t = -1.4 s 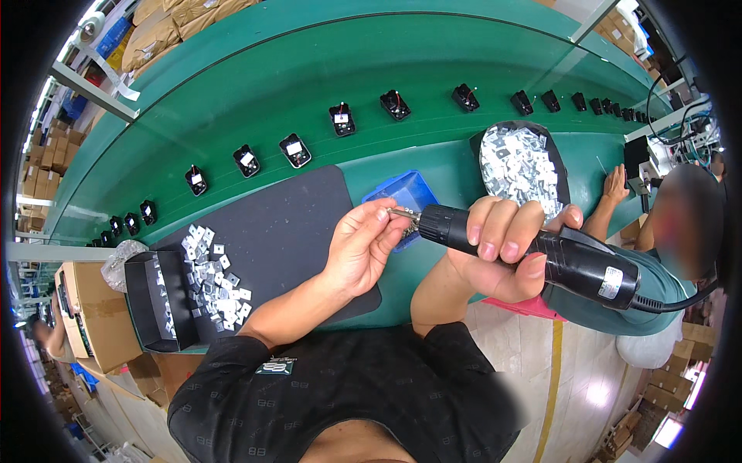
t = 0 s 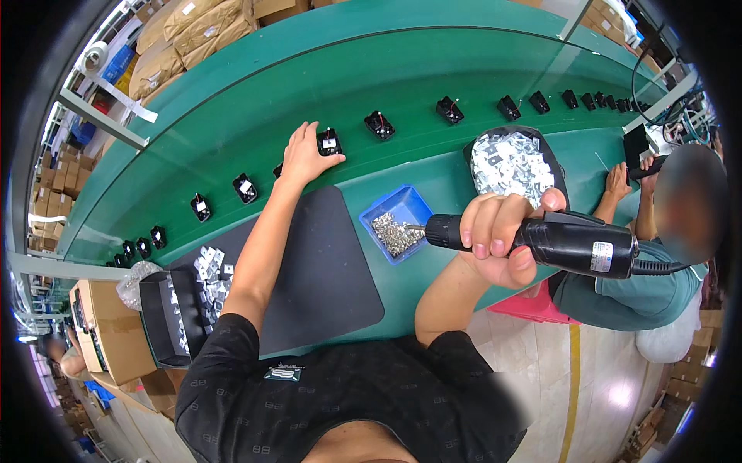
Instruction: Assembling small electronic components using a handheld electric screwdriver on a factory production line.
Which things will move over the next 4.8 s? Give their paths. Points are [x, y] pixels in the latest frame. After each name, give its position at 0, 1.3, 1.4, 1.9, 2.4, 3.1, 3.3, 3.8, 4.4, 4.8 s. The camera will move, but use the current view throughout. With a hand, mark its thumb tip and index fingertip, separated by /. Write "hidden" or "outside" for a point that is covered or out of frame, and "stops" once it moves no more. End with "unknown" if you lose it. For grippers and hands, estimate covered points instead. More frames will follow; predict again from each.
black electric screwdriver: [536, 240] [518, 226] [513, 224] [500, 221] [504, 221] [496, 201] [519, 210] [556, 218] [567, 216] [552, 198]
black plastic housing: [329, 142] [374, 214] [380, 216] [385, 213] [390, 211] [393, 203] [382, 188] [331, 143] [309, 143] [309, 143]
black plastic housing: [379, 125] [379, 125] [379, 125] [379, 125] [379, 125] [379, 125] [379, 125] [379, 125] [373, 142] [324, 249]
left hand: [338, 157]/[314, 123] [379, 249]/[375, 228] [383, 252]/[379, 232] [390, 249]/[384, 231] [396, 250]/[389, 230] [399, 240]/[390, 222] [387, 219]/[380, 204] [337, 167]/[333, 135] [390, 158]/[383, 142] [338, 270]/[334, 249]
right hand: [523, 263]/[552, 192] [508, 239]/[540, 170] [495, 238]/[530, 172] [474, 234]/[512, 163] [477, 232]/[520, 171] [451, 198]/[488, 166] [504, 212]/[542, 161] [558, 212]/[589, 181] [588, 213]/[581, 199] [579, 191]/[589, 160]

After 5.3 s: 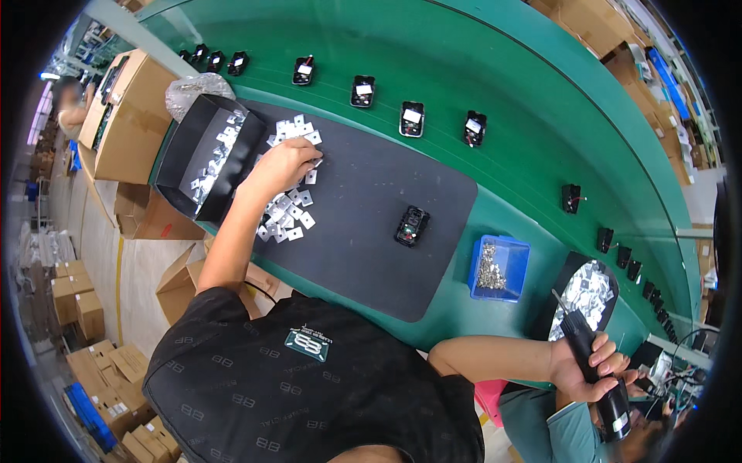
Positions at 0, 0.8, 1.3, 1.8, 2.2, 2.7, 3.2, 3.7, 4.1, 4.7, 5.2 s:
black electric screwdriver: [594, 370] [589, 367] [587, 374] [587, 395] [589, 395] [586, 395] [587, 396] [588, 394] [562, 343] [492, 271] [492, 269]
black plastic housing: [412, 226] [412, 226] [412, 226] [412, 226] [412, 226] [412, 226] [412, 226] [412, 226] [412, 226] [423, 236] [424, 237]
small silver screw: hidden hidden hidden hidden [524, 287] [524, 296] [523, 296] [515, 297] [486, 270] hidden hidden
left hand: [311, 167]/[318, 155] [408, 222]/[408, 213] [451, 199]/[462, 187] [486, 263]/[486, 261] [520, 285]/[518, 284] [519, 294]/[519, 289] [519, 296]/[522, 287] [513, 294]/[511, 289] [405, 261]/[440, 200] [413, 257]/[437, 221] [416, 259]/[442, 222]
right hand: [610, 390]/[636, 372] [602, 398]/[633, 379] [600, 403]/[633, 384] [591, 411]/[623, 397] [589, 416]/[623, 399] [585, 421]/[623, 405] [584, 423]/[623, 404] [586, 422]/[629, 400] [568, 356]/[610, 329] [480, 251]/[517, 243] [480, 248]/[517, 242]

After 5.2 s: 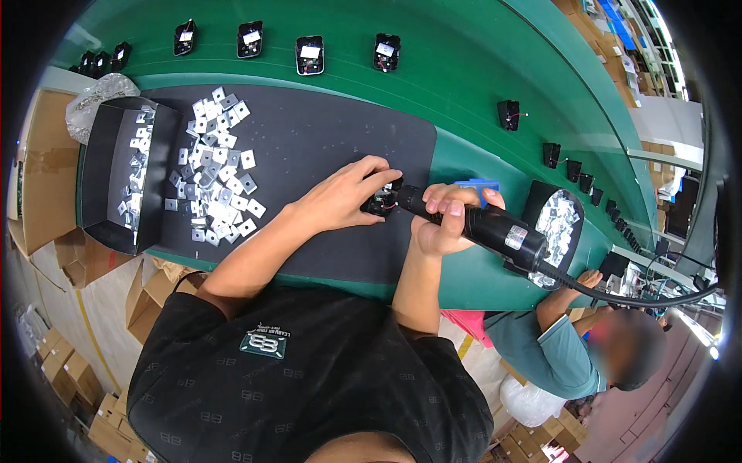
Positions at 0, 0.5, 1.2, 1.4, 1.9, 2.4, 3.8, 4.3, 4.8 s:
black electric screwdriver: [473, 223] [467, 224] [514, 328] [502, 318] [532, 287] [536, 269] [542, 326] [531, 330] [524, 324]
black plastic housing: [381, 194] [381, 193] [428, 104] [441, 80] stops
black plastic housing: [509, 115] [509, 115] [509, 115] [499, 107] [477, 124] [355, 184] [360, 182] [360, 179] [364, 178]
small silver screw: hidden hidden hidden hidden hidden hidden [487, 266] [459, 278] [444, 280]
left hand: [377, 218]/[399, 174] [380, 216]/[398, 173] [449, 99]/[470, 59] [497, 120]/[507, 87] [477, 146]/[482, 125] [353, 208]/[354, 191] [341, 180]/[337, 171] [351, 176]/[344, 166] [361, 176]/[364, 157]
right hand: [456, 204]/[493, 191] [439, 201]/[470, 200] [509, 315]/[533, 305] [486, 301]/[513, 294] [530, 264]/[550, 267] [533, 246]/[554, 251] [553, 329]/[577, 316] [538, 337]/[564, 316] [527, 330]/[553, 305]

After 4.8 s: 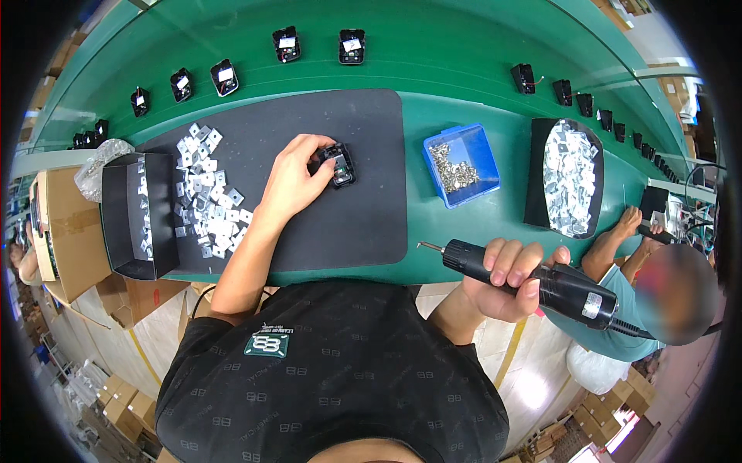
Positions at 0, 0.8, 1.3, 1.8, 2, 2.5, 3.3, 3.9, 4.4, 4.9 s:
black electric screwdriver: [531, 281] [520, 275] [520, 274] [516, 278] [513, 283] [508, 288] [486, 255] [447, 229] [445, 224] [445, 220]
black plastic housing: [336, 164] [341, 180] [340, 181] [342, 184] [342, 184] [342, 184] [342, 184] [358, 203] stops
small square metal plate: [333, 160] [340, 173] [340, 172] [343, 180] stops
small silver screw: [420, 244] [406, 241] [403, 241] [397, 244] [389, 245] [386, 243] [366, 216] hidden hidden hidden
left hand: [331, 163]/[330, 146] [344, 181]/[348, 155] [344, 182]/[351, 162] [333, 198]/[338, 179] [382, 262]/[372, 230] [385, 251]/[387, 239] [339, 217]/[345, 155] [357, 222]/[370, 176] stops
right hand: [536, 288]/[565, 251] [524, 282]/[556, 242] [519, 279]/[553, 237] [517, 287]/[553, 243] [519, 299]/[554, 255] [520, 307]/[560, 265] [475, 257]/[516, 214] [410, 215]/[455, 193] [408, 209]/[451, 185] [416, 208]/[457, 182]

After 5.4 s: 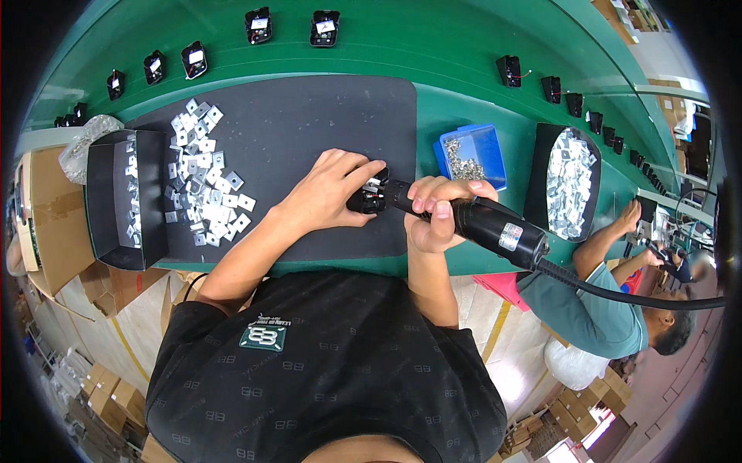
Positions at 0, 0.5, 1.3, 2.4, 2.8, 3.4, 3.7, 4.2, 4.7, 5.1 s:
black electric screwdriver: [467, 219] [461, 220] [528, 285] [569, 320] [557, 339] [548, 341] [547, 342] [543, 336] [556, 324] [538, 331]
black plastic housing: [370, 193] [369, 191] hidden [352, 35] stops
black plastic housing: [509, 71] [509, 71] [509, 71] [509, 71] [509, 71] [509, 71] [509, 71] [509, 71] [509, 71] [482, 62]
small silver screw: hidden hidden hidden hidden [414, 242] [415, 255] [416, 254] [417, 249] [483, 262] [482, 279]
left hand: [364, 214]/[382, 165] [364, 211]/[381, 164] [419, 60]/[426, 28] [470, 203]/[471, 207] [406, 244]/[416, 247] [418, 269]/[421, 255] [417, 259]/[425, 249] [411, 254]/[418, 242] [453, 125]/[470, 85] [478, 82]/[477, 43]
right hand: [440, 204]/[480, 181] [423, 204]/[458, 189] [513, 270]/[545, 258] [568, 324]/[603, 306] [563, 371]/[608, 341] [557, 376]/[605, 344] [556, 379]/[605, 349] [540, 367]/[593, 338] [539, 334]/[581, 307] [526, 328]/[554, 304]

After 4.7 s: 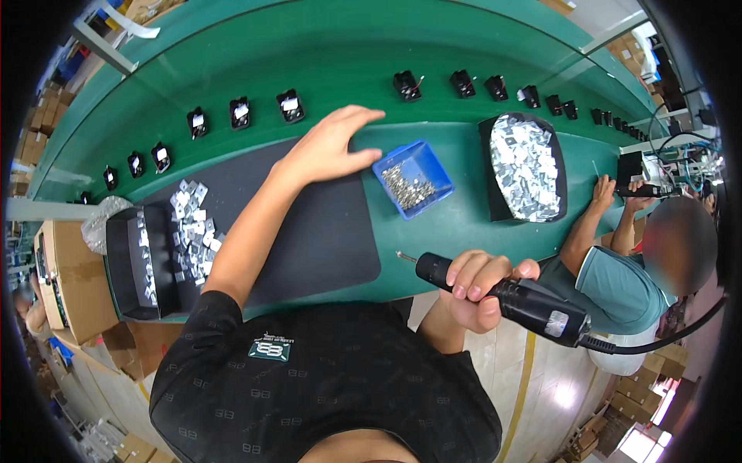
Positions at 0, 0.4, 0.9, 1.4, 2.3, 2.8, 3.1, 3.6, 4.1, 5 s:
black electric screwdriver: [504, 296] [498, 312] [472, 258] [477, 269] [472, 271] [467, 275] [461, 280] [453, 283] [443, 288] [392, 239]
black plastic housing: [407, 86] [402, 89] [300, 204] [300, 215] [300, 215] [301, 215] [302, 216] [290, 217] [290, 217] [324, 235]
small square metal plate: hidden hidden hidden hidden [272, 218] [294, 209] [297, 210] [294, 212] [290, 215] [325, 229]
small silver screw: [399, 255] [415, 274] [377, 257] [384, 265] [374, 262] [367, 267] [352, 262] [339, 259] [338, 268] hidden
left hand: [375, 153]/[380, 114] [409, 108]/[397, 74] [311, 228]/[307, 209] [207, 229]/[205, 222] [272, 225]/[267, 217] [297, 213]/[283, 202] [300, 212]/[295, 198] [296, 237]/[293, 218] [351, 276]/[346, 260] [335, 253]/[326, 210]
right hand: [489, 311]/[528, 270] [478, 311]/[511, 280] [470, 258]/[492, 217] [477, 269]/[500, 228] [466, 272]/[493, 228] [459, 281]/[483, 233] [456, 288]/[487, 239] [472, 299]/[506, 248] [466, 313]/[494, 256] [364, 235]/[396, 198]

